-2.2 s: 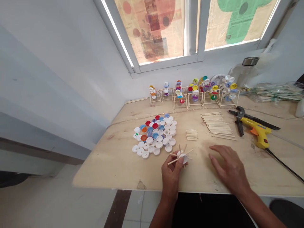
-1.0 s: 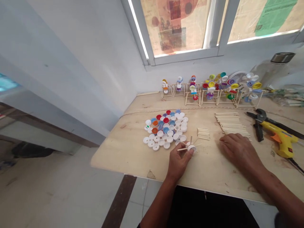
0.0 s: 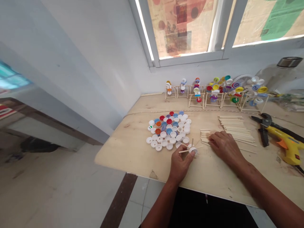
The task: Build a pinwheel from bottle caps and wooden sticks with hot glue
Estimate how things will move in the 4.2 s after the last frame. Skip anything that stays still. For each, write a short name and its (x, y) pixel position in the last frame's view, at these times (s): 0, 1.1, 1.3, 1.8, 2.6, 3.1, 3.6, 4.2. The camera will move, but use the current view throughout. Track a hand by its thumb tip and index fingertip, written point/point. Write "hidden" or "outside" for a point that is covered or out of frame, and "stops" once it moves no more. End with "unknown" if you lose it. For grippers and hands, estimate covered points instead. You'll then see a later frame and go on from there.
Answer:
white cap hub with wooden stick spokes: (193, 151) (193, 151) (193, 151) (193, 151) (191, 150) (191, 149) (190, 152) (188, 156)
left hand: (194, 152)/(192, 153) (196, 153)/(194, 153) (196, 153)/(193, 152) (194, 152)/(193, 153) (192, 151)/(190, 153) (192, 151)/(190, 152) (192, 153)/(190, 155) (189, 158)/(188, 156)
right hand: (210, 141)/(211, 142) (210, 140)/(210, 141) (210, 140)/(210, 142) (211, 140)/(210, 142) (210, 146)/(210, 149) (207, 148)/(208, 151) (208, 148)/(209, 151) (204, 142)/(204, 144)

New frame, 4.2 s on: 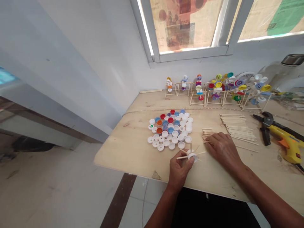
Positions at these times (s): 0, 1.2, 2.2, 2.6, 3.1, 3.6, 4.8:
white cap hub with wooden stick spokes: (192, 156) (191, 156) (202, 156) stops
yellow hot glue gun: (289, 142) (289, 142) (293, 142) (295, 142) outside outside (253, 174)
left hand: (193, 159)/(192, 157) (194, 159)/(192, 158) (204, 157)/(200, 157) (203, 158)/(200, 157) (204, 159)/(200, 157) (203, 158)/(200, 156) (205, 162)/(200, 151)
right hand: (208, 142)/(207, 143) (209, 152)/(209, 151) (286, 148)/(295, 154) (291, 144)/(293, 150) outside outside/(297, 158) (237, 179)/(236, 180)

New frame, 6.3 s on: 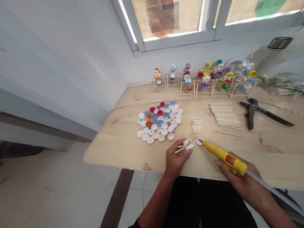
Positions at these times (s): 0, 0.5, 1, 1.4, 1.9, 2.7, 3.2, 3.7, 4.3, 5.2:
white cap hub with wooden stick spokes: (189, 146) (188, 146) (187, 146) (186, 141) (190, 122) (187, 124) (188, 124) (190, 124) (191, 125) (191, 126)
yellow hot glue gun: (226, 158) (250, 155) (290, 133) (276, 120) (271, 119) (266, 122) stops
white bottle cap: (199, 142) (199, 142) (199, 142) (199, 142) (199, 142) (200, 141) (210, 125) (207, 121) (203, 124) (202, 125)
left hand: (191, 151)/(188, 142) (189, 149)/(187, 141) (189, 149)/(186, 141) (188, 145)/(185, 139) (191, 123)/(189, 123) (188, 125)/(186, 125) (189, 126)/(187, 125) (191, 127)/(188, 127) (193, 128)/(191, 129) (192, 126)/(191, 128)
right hand: (218, 163)/(220, 163) (235, 158)/(231, 160) (271, 136)/(261, 138) (264, 118)/(261, 124) (267, 115)/(260, 126) (202, 146)/(201, 141) (208, 128)/(208, 123) (206, 124)/(203, 119) (204, 127)/(200, 121) (204, 129)/(202, 124)

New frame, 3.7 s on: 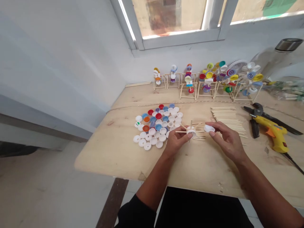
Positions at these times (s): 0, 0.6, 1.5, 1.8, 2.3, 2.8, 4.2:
white bottle cap: (209, 129) (206, 132) (205, 133) (205, 133) (204, 134) (203, 135) (204, 138)
right hand: (209, 133)/(205, 126) (206, 135)/(202, 129) (206, 137)/(204, 132) (205, 138)/(203, 133) (205, 138)/(202, 134) (205, 139)/(201, 136) (208, 138)/(205, 130)

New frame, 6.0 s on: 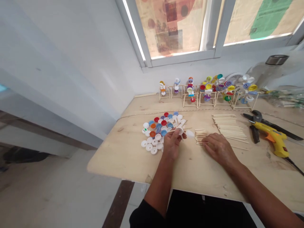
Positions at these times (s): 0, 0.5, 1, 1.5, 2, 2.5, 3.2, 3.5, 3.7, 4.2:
white cap hub with wooden stick spokes: (179, 131) (168, 130) (156, 136) (158, 139) (156, 139) (156, 139) (153, 139) (154, 139) (155, 139) (165, 142)
white bottle cap: (190, 134) (179, 130) (167, 136) (169, 140) (167, 140) (167, 141) (164, 139) (164, 139) (166, 141) (176, 144)
blue bottle cap: hidden hidden hidden hidden (179, 142) (178, 143) (178, 143) (178, 143) (178, 146) (193, 157)
white bottle cap: hidden hidden (173, 148) (181, 150) hidden hidden hidden hidden hidden hidden
left hand: (179, 130)/(182, 132) (167, 129)/(170, 129) (154, 135)/(158, 135) (156, 139)/(159, 139) (154, 138)/(157, 140) (154, 139)/(157, 139) (150, 139)/(153, 137) (151, 139)/(154, 137) (153, 139)/(156, 139) (163, 141)/(166, 143)
right hand: (205, 144)/(203, 144) (205, 142)/(204, 142) (177, 153)/(172, 146) (184, 151)/(183, 151) (181, 144)/(179, 143) (179, 137)/(179, 136) (180, 135)/(180, 135) (179, 144)/(179, 144) (178, 146)/(179, 148) (196, 159)/(195, 161)

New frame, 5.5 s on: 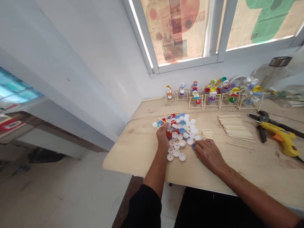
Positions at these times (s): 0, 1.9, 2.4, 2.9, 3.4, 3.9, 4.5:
white cap hub with wooden stick spokes: (166, 125) (169, 111) (166, 114) (168, 162) (181, 147) (169, 154) (157, 142)
white bottle cap: (174, 126) (175, 114) (172, 117) (172, 175) (182, 158) (170, 167) (162, 150)
left hand: (167, 123)/(168, 125) (169, 108)/(170, 113) (166, 112)/(165, 117) (164, 157)/(174, 160) (180, 145)/(186, 148) (167, 152)/(174, 153) (154, 141)/(160, 142)

